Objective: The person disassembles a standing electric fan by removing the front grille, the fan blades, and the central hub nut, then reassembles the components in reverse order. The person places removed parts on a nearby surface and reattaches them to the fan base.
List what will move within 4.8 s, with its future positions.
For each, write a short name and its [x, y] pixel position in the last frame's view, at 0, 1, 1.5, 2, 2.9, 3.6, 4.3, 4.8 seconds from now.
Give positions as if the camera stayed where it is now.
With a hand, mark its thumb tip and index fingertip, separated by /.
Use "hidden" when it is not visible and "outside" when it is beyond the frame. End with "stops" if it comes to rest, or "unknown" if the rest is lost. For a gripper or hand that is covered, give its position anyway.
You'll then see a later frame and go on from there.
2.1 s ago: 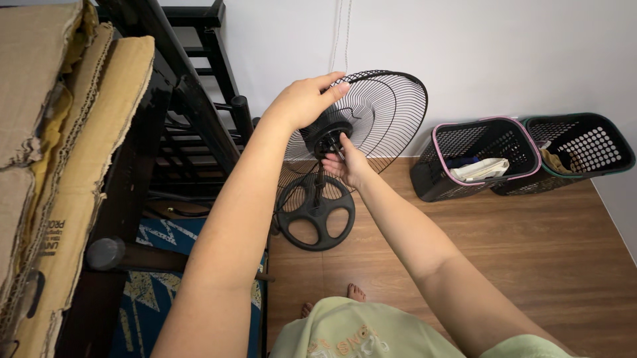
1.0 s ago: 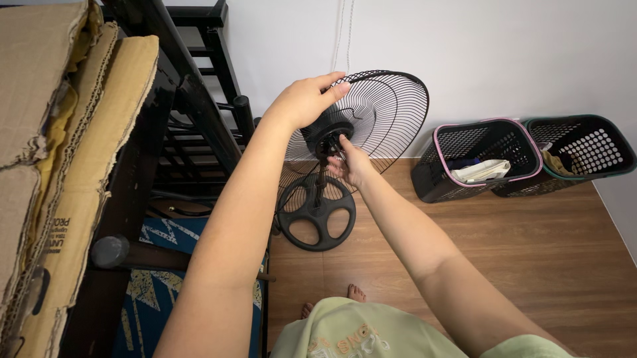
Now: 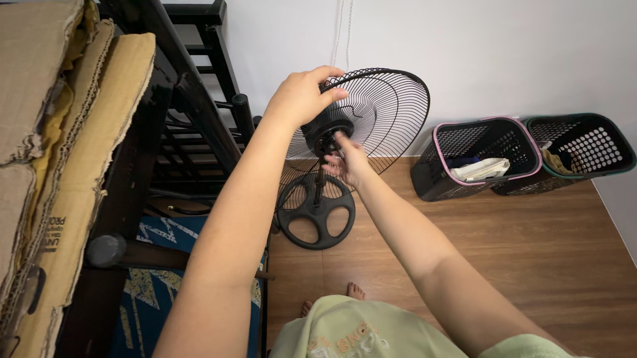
left hand: [347, 97]/[340, 74] [341, 85]/[338, 80] [342, 85]/[339, 80] [342, 85]/[338, 81] [340, 96]/[338, 78] [311, 92]/[339, 70] stops
right hand: [339, 135]/[344, 143] [342, 138]/[335, 149] [342, 140]/[332, 150] [325, 147]/[341, 144] [338, 138]/[333, 150] [334, 138]/[333, 147] [338, 133]/[338, 143] [325, 143]/[339, 149]

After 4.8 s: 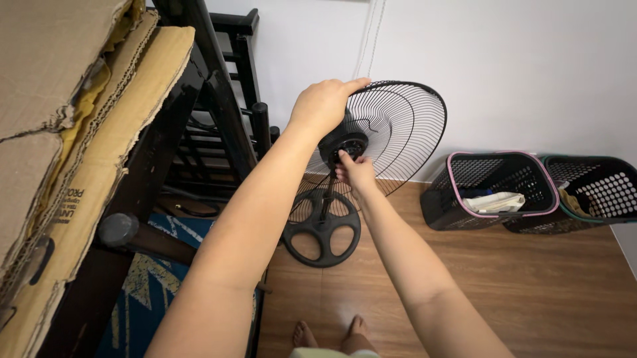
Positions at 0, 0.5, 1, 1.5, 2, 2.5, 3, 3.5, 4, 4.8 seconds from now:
left hand: [336, 100]/[366, 81] [342, 98]/[342, 89] [322, 102]/[342, 83] [324, 103]/[340, 85] [323, 107]/[340, 88] stops
right hand: [342, 152]/[355, 159] [354, 147]/[345, 159] [355, 150]/[346, 160] [350, 153]/[356, 157] [356, 151]/[351, 158] [357, 153]/[358, 155] [349, 153]/[355, 157] [358, 149]/[349, 161] [364, 152]/[348, 161] [348, 148]/[350, 153]

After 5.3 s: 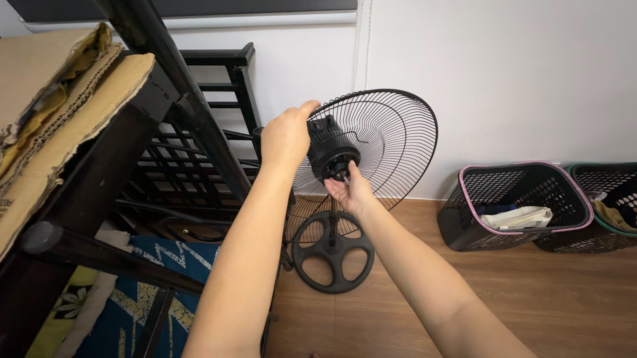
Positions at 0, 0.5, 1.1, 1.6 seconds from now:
right hand: [352, 161]/[337, 171] [330, 171]/[350, 170] [336, 164]/[353, 170] [348, 164]/[349, 169]

